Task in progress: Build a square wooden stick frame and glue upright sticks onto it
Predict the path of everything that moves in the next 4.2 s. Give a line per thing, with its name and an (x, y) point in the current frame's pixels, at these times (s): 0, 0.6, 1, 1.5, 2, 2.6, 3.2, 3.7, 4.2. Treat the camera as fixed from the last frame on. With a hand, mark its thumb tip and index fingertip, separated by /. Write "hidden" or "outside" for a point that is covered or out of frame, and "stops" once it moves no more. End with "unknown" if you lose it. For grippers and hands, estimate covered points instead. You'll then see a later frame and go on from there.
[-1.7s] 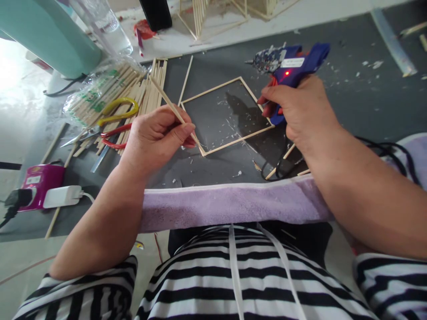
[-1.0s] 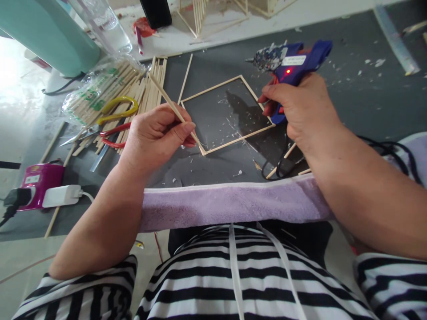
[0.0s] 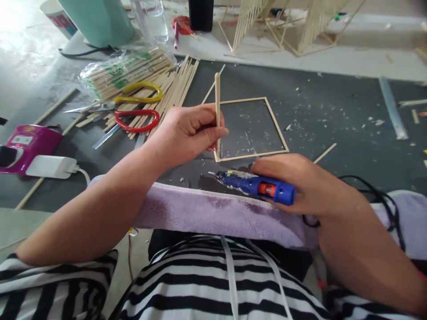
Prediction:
blue hot glue gun: (257, 186) (248, 180) (250, 181) (259, 177) (260, 173) (274, 169) (375, 93) (300, 120) (297, 110)
right hand: (259, 186)/(259, 188) (255, 178)/(255, 182) (259, 178)/(258, 182) (268, 177)/(263, 180) (267, 174)/(263, 177) (273, 171)/(271, 174) (317, 108)/(321, 111) (273, 136)/(279, 140) (267, 136)/(271, 129)

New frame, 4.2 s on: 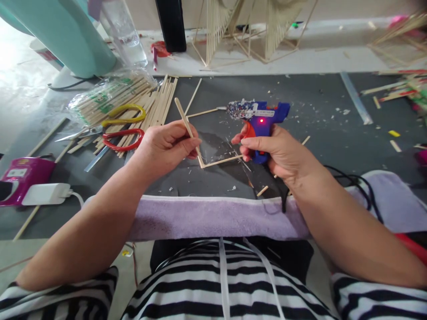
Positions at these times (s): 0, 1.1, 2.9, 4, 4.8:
blue hot glue gun: (260, 116) (223, 130) hidden (408, 21) (424, 22)
right hand: (239, 141)/(243, 134) (210, 155)/(212, 146) unknown

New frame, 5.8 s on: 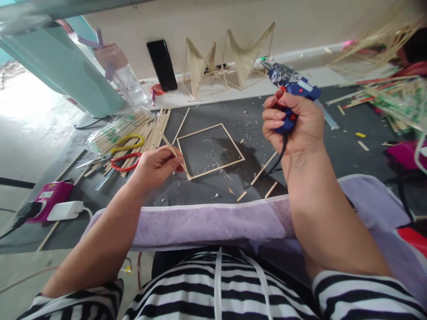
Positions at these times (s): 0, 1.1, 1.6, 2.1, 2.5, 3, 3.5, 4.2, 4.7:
blue hot glue gun: (294, 87) (241, 120) (233, 129) stops
left hand: (183, 160)/(182, 165) (189, 168)/(187, 172) (189, 170)/(188, 175) (190, 170)/(189, 176) (190, 170)/(189, 176) (191, 170)/(189, 176) (190, 170)/(189, 176) (190, 170)/(188, 176) (189, 172)/(187, 173)
right hand: (276, 93)/(284, 93) (229, 133)/(232, 130) (224, 143)/(224, 140) (223, 138)/(229, 136) stops

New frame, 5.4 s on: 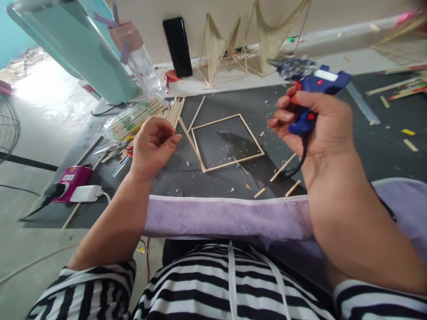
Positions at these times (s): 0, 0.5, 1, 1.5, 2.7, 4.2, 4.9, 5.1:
blue hot glue gun: (314, 84) outside outside (381, 62) (280, 106) (274, 113) stops
thin wooden stick: (285, 165) (285, 165) (304, 173) hidden (219, 80) (218, 91) stops
left hand: (182, 139)/(175, 134) (281, 173)/(278, 180) (266, 181)/(276, 186) unknown
right hand: (292, 99)/(294, 92) outside outside (360, 74)/(358, 71) (259, 120)/(263, 124) (254, 126)/(262, 131) stops

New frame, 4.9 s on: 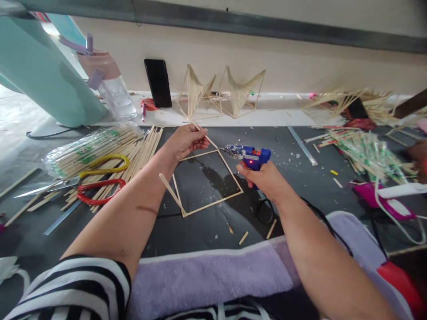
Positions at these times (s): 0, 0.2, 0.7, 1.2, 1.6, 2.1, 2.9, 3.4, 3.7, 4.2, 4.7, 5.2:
blue hot glue gun: (250, 157) (250, 157) (251, 157) (251, 157) (250, 157) (250, 156) (255, 152) (266, 151) (259, 151) stops
thin wooden stick: (199, 130) (199, 130) (200, 131) (200, 131) (199, 132) (198, 130) (201, 132) (201, 129) (206, 129) (215, 123) stops
left hand: (208, 131)/(205, 135) (209, 130)/(205, 135) (207, 132)/(205, 136) (207, 132)/(205, 136) (207, 132)/(206, 137) (203, 130)/(203, 134) (209, 133)/(210, 137) (208, 132)/(207, 137) (212, 133)/(210, 137) (220, 132)/(216, 137) stops
right hand: (235, 167)/(241, 170) (235, 167)/(241, 171) (236, 168)/(241, 171) (235, 167)/(241, 170) (235, 168)/(240, 171) (236, 167)/(242, 172) (239, 157)/(241, 159) (249, 151)/(251, 154) (242, 152)/(245, 155) stops

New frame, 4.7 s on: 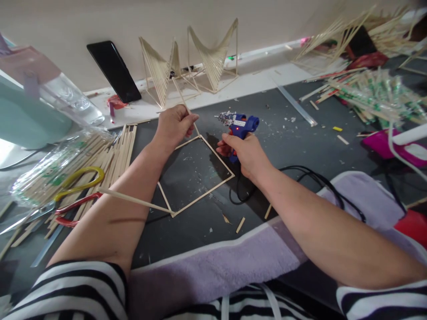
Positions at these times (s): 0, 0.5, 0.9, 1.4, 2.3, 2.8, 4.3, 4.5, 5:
blue hot glue gun: (240, 125) (239, 125) (236, 126) (243, 117) (231, 123) stops
thin wooden stick: (186, 107) (187, 106) (187, 106) (190, 105) (195, 104) (194, 102) (192, 104) stops
left hand: (197, 117)/(192, 123) (197, 117)/(193, 124) (197, 117)/(194, 122) (198, 122)/(194, 124) (203, 134)/(200, 133) stops
right hand: (222, 134)/(226, 136) (221, 134)/(226, 135) (218, 136)/(224, 137) (228, 134)/(233, 127) (218, 144)/(222, 137) stops

